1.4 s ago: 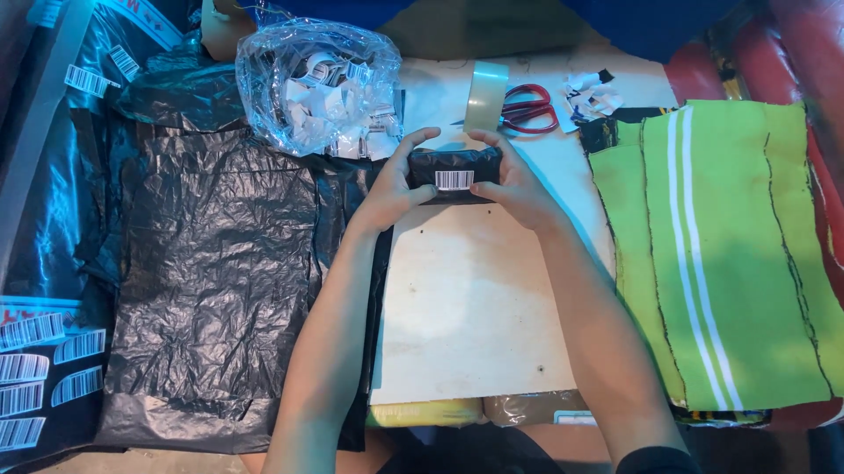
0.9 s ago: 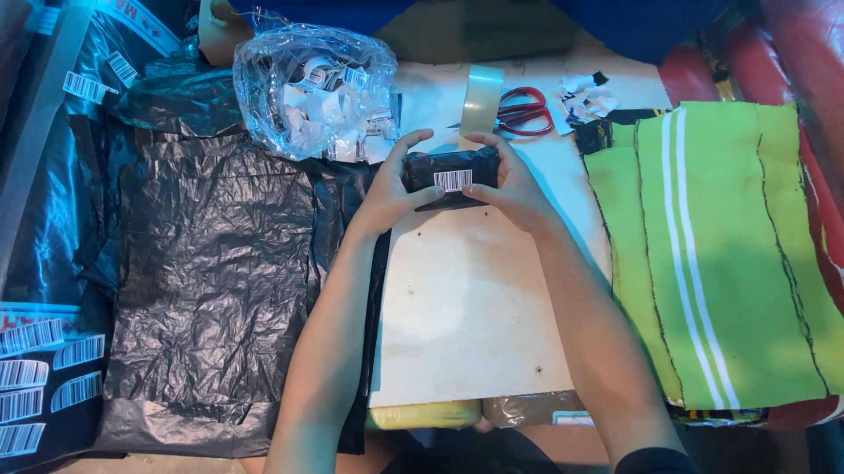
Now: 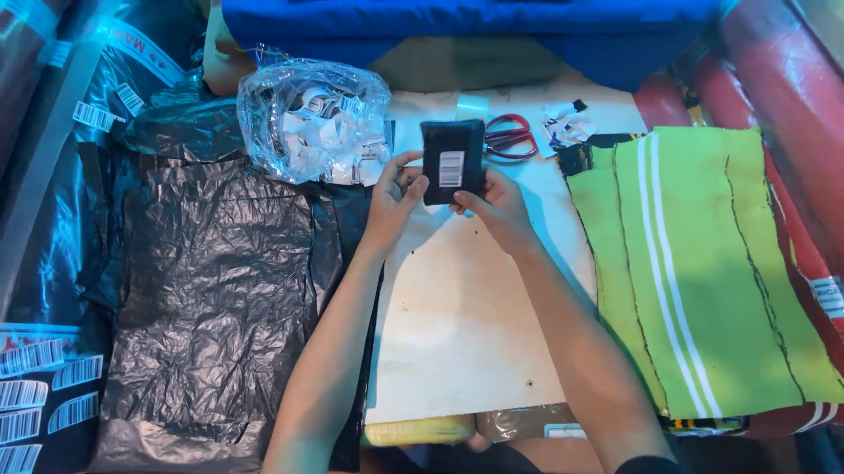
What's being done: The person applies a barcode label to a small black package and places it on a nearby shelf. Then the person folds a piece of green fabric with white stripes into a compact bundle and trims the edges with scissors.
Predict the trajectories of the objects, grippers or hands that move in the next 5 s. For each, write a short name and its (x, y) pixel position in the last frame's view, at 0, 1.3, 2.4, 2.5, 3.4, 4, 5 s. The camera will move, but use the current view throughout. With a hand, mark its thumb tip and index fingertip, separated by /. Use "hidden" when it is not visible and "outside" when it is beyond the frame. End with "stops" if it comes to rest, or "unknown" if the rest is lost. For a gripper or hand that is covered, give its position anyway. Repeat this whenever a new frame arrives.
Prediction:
small black package with barcode label: (452, 162) outside outside outside outside outside hidden
left hand: (425, 179)/(420, 154) (435, 189)/(442, 181) (440, 188)/(443, 188) (439, 188)/(443, 187) (439, 189)/(442, 189) (433, 192)/(437, 191) (437, 191)/(441, 185)
right hand: (452, 193)/(461, 180) outside (445, 12)/outside (441, 6)/outside (420, 13)/outside (449, 170)/(441, 175) (447, 192)/(441, 189)

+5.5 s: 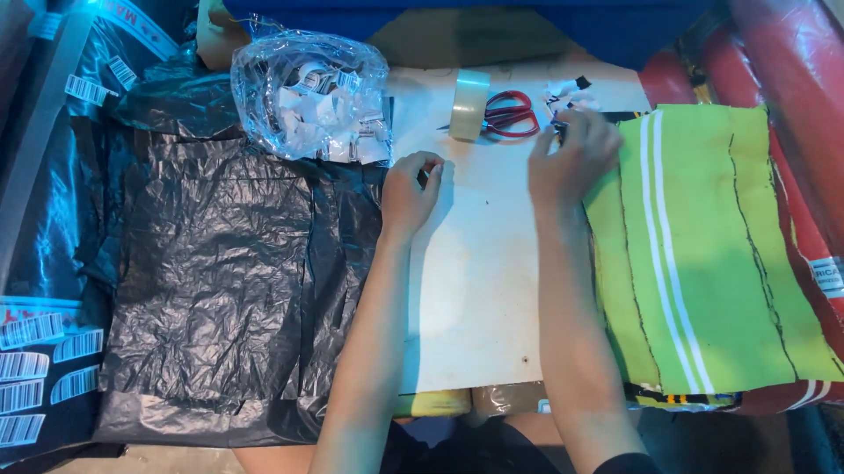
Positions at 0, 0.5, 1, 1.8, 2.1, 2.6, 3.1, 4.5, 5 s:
green fabric strip with white stripes: (692, 245) (692, 245) (692, 245) (546, 233) (472, 213) (506, 210) (418, 171) (357, 199) (361, 197)
left hand: (438, 166)/(441, 161) (438, 166)/(441, 160) (439, 165)/(441, 159) (410, 147)/(408, 143) (313, 151)/(303, 146) (496, 230)/(470, 157) (324, 159)/(319, 130) (452, 184)/(430, 165) (466, 190)/(447, 165)
right hand: (551, 133)/(561, 120) (570, 163)/(614, 153) (564, 151)/(628, 139) (428, 191)/(429, 175) (458, 185)/(478, 154) (482, 160)/(479, 154) (562, 146)/(560, 134) (485, 168)/(488, 162) (533, 168)/(551, 154)

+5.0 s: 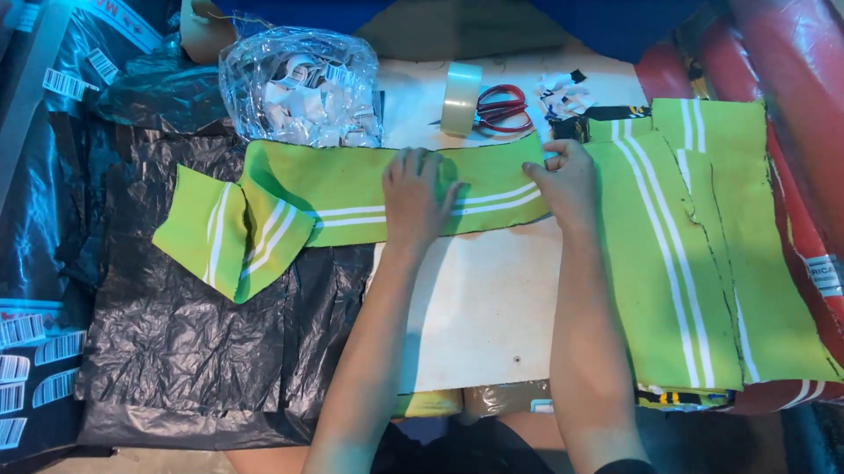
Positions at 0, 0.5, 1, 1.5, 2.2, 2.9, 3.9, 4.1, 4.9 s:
left hand: (458, 187)/(439, 161) (478, 196)/(476, 172) (475, 191)/(476, 157) (458, 186)/(454, 171) (437, 176)/(452, 165) (466, 194)/(462, 173) (485, 204)/(479, 186) (484, 210)/(481, 187) (444, 168)/(431, 140)
right hand: (526, 164)/(545, 149) (519, 156)/(527, 152) (509, 152)/(509, 156) (499, 170)/(513, 160) (467, 182)/(470, 154) (493, 171)/(510, 173) (490, 167)/(495, 170) (487, 166)/(492, 171) (486, 141)/(485, 131)

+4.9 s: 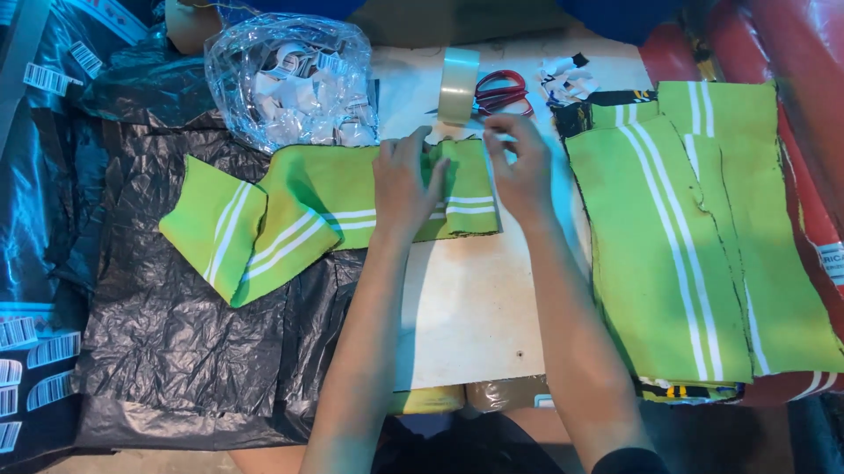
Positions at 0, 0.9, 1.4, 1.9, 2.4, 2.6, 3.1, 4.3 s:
green fabric strip with white stripes: (350, 198) (351, 198) (350, 197) (348, 198) (352, 198) (354, 198) (362, 208) (341, 219)
left hand: (443, 160)/(429, 130) (454, 175)/(441, 153) (413, 156)/(422, 142) (413, 160)/(418, 147) (430, 161)/(433, 151) (449, 173)/(447, 161) (468, 190)/(466, 172) (415, 171)/(424, 158)
right hand: (486, 131)/(485, 120) (494, 137)/(486, 129) (433, 186)/(430, 154) (436, 179)/(435, 147) (475, 142)/(472, 121) (492, 156)/(503, 160) (487, 170)/(496, 166) (482, 143)/(471, 141)

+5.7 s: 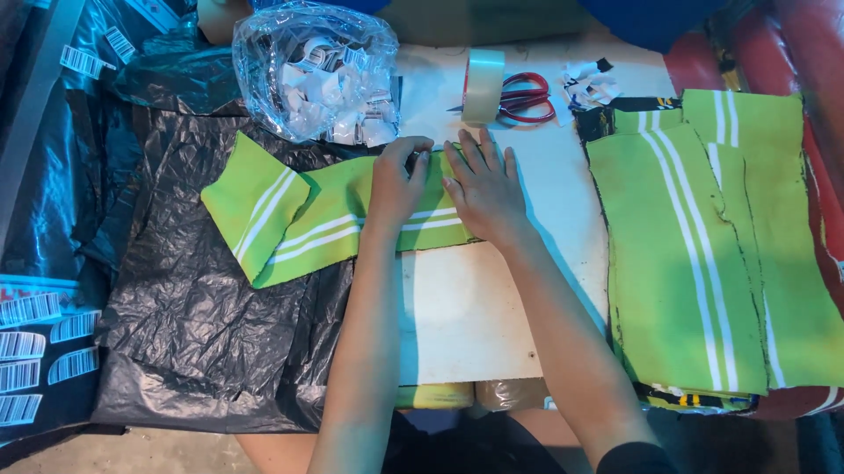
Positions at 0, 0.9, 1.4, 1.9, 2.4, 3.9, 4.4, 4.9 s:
green fabric strip with white stripes: (348, 212) (353, 210) (361, 208) (379, 206) (374, 206) (344, 214) (357, 210) (368, 204)
left hand: (423, 154)/(433, 143) (439, 161)/(443, 137) (456, 182)/(459, 159) (481, 193)/(480, 164) (484, 206)/(476, 174) (400, 158)/(414, 129) (435, 169)/(433, 145) (441, 166)/(447, 146)
right hand: (443, 177)/(444, 148) (467, 155)/(469, 140) (479, 170)/(496, 163) (506, 156)/(513, 152) (498, 156)/(503, 151) (418, 200)/(420, 157) (465, 167)/(478, 167) (476, 173)/(479, 165)

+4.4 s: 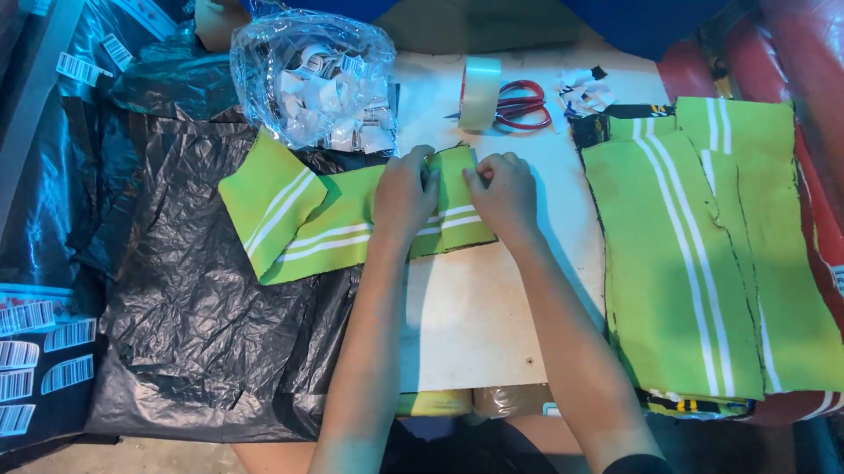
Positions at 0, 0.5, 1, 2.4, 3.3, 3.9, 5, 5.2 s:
green fabric strip with white stripes: (356, 216) (368, 210) (387, 212) (391, 211) (389, 211) (404, 212) (373, 213) (376, 213)
left hand: (434, 175)/(432, 152) (440, 172)/(446, 152) (452, 175)/(456, 164) (484, 195)/(484, 176) (488, 213)/(482, 191) (415, 166)/(430, 152) (440, 167)/(446, 145) (451, 165)/(453, 147)
right hand: (464, 173)/(477, 173) (475, 179)/(478, 171) (504, 176)/(512, 168) (506, 170)/(511, 164) (494, 155)/(494, 149) (483, 158)/(482, 154) (483, 160)/(468, 142) (489, 157)/(479, 142)

